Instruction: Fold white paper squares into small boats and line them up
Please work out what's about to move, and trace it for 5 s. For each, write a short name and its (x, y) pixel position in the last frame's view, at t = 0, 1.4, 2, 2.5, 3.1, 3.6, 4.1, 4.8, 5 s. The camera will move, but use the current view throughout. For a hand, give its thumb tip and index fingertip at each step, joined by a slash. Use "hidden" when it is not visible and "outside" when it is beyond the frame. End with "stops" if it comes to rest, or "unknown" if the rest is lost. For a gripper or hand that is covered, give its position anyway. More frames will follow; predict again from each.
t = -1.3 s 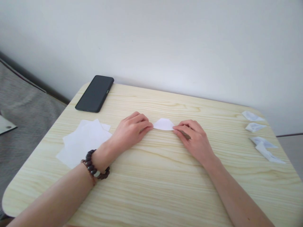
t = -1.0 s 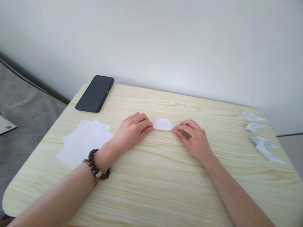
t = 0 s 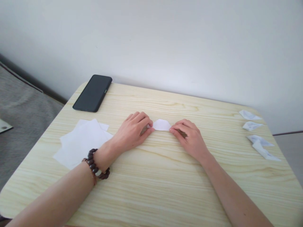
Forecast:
partly folded white paper boat: (162, 125) (163, 127) (163, 128) (162, 127) (161, 132) (163, 133) (163, 128) (161, 125) (156, 130)
left hand: (153, 129)/(152, 127) (152, 126)/(159, 127) (155, 130)/(161, 125) (155, 129)/(159, 125) (160, 132)/(155, 130) (157, 130)/(149, 133) (151, 124)/(148, 125) (153, 127)/(154, 124) (156, 132)/(160, 122)
right hand: (172, 130)/(170, 132) (174, 128)/(167, 128) (171, 133)/(166, 128) (169, 132)/(166, 127) (165, 134)/(166, 134) (170, 132)/(168, 133) (175, 127)/(174, 126) (173, 131)/(170, 131) (169, 135)/(166, 133)

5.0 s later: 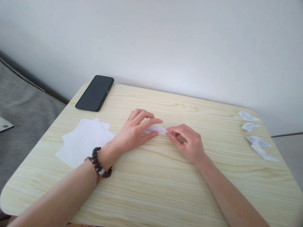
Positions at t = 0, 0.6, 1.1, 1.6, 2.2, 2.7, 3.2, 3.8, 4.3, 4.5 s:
partly folded white paper boat: (157, 129) (160, 131) (163, 132) (156, 132) (163, 133) (163, 126) (164, 129) (162, 131) stops
left hand: (157, 131)/(161, 121) (155, 130)/(158, 130) (157, 135)/(162, 132) (157, 135)/(161, 133) (158, 135)/(162, 134) (151, 127)/(161, 124) (153, 130)/(163, 128) (155, 130)/(161, 131) (162, 136)/(163, 133) (163, 138)/(163, 131)

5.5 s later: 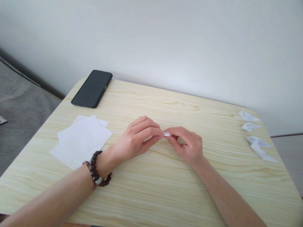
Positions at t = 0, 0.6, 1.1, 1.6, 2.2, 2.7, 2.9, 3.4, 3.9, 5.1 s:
partly folded white paper boat: (166, 134) (166, 137) (163, 137) (163, 137) (163, 129) (166, 129) (163, 133) (157, 144) (149, 154) (152, 141)
left hand: (161, 137)/(163, 137) (162, 138)/(163, 138) (162, 138)/(163, 138) (161, 139)/(161, 140) (158, 132)/(164, 125) (158, 135)/(164, 126) (161, 140)/(167, 130) (164, 141)/(165, 139) (164, 142)/(165, 144) (162, 141)/(163, 144)
right hand: (168, 137)/(166, 136) (167, 139)/(166, 138) (167, 140)/(165, 139) (166, 141)/(165, 139) (178, 130)/(177, 131) (181, 127)/(181, 126) (176, 130)/(177, 130) (169, 136)/(169, 136) (166, 142)/(167, 141) (170, 139)/(169, 147)

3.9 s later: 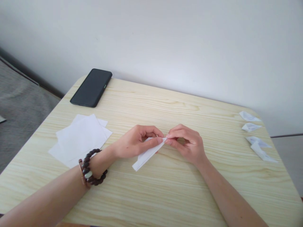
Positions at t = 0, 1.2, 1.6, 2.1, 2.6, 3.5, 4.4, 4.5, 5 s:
partly folded white paper boat: (148, 154) (152, 140) (151, 141) (151, 142) (151, 142) (164, 130) (169, 133) (171, 133) (170, 136)
left hand: (164, 142)/(165, 144) (162, 141)/(162, 144) (162, 142)/(162, 145) (161, 144)/(161, 148) (162, 144)/(161, 148) (162, 136)/(159, 131) (157, 132)/(157, 131) (157, 133)/(156, 134) (161, 134)/(162, 137)
right hand: (166, 142)/(167, 141) (170, 139)/(169, 147) (167, 142)/(167, 149) (165, 145)/(167, 151) (166, 145)/(167, 150) (173, 134)/(173, 132) (169, 137)/(170, 137) (170, 135)/(170, 136) (171, 139)/(171, 138)

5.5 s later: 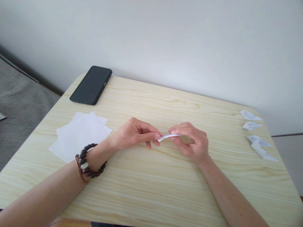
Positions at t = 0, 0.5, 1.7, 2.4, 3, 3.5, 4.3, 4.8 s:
left hand: (162, 138)/(165, 139) (160, 141)/(164, 142) (158, 138)/(160, 139) (156, 135)/(156, 138) (156, 139)/(156, 141) (158, 138)/(158, 138) (153, 129)/(155, 130) (155, 129)/(156, 130)

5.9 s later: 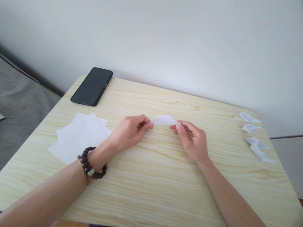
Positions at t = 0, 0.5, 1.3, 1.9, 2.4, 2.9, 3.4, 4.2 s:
partly folded white paper boat: (164, 120) (164, 122) (164, 123) (161, 123) (159, 129) (158, 130) (158, 132) (159, 129)
left hand: (152, 125)/(150, 128) (152, 127)/(148, 132) (153, 129)/(148, 133) (157, 131)/(156, 114) (157, 135)/(158, 121) (159, 138)/(159, 123) (160, 139)/(158, 125) (159, 134)/(159, 124)
right hand: (177, 126)/(174, 124) (174, 128)/(173, 128) (178, 125)/(174, 128) (175, 127)/(173, 134) (172, 132)/(171, 141) (167, 138)/(170, 125) (167, 139)/(166, 137) (164, 134)/(170, 144)

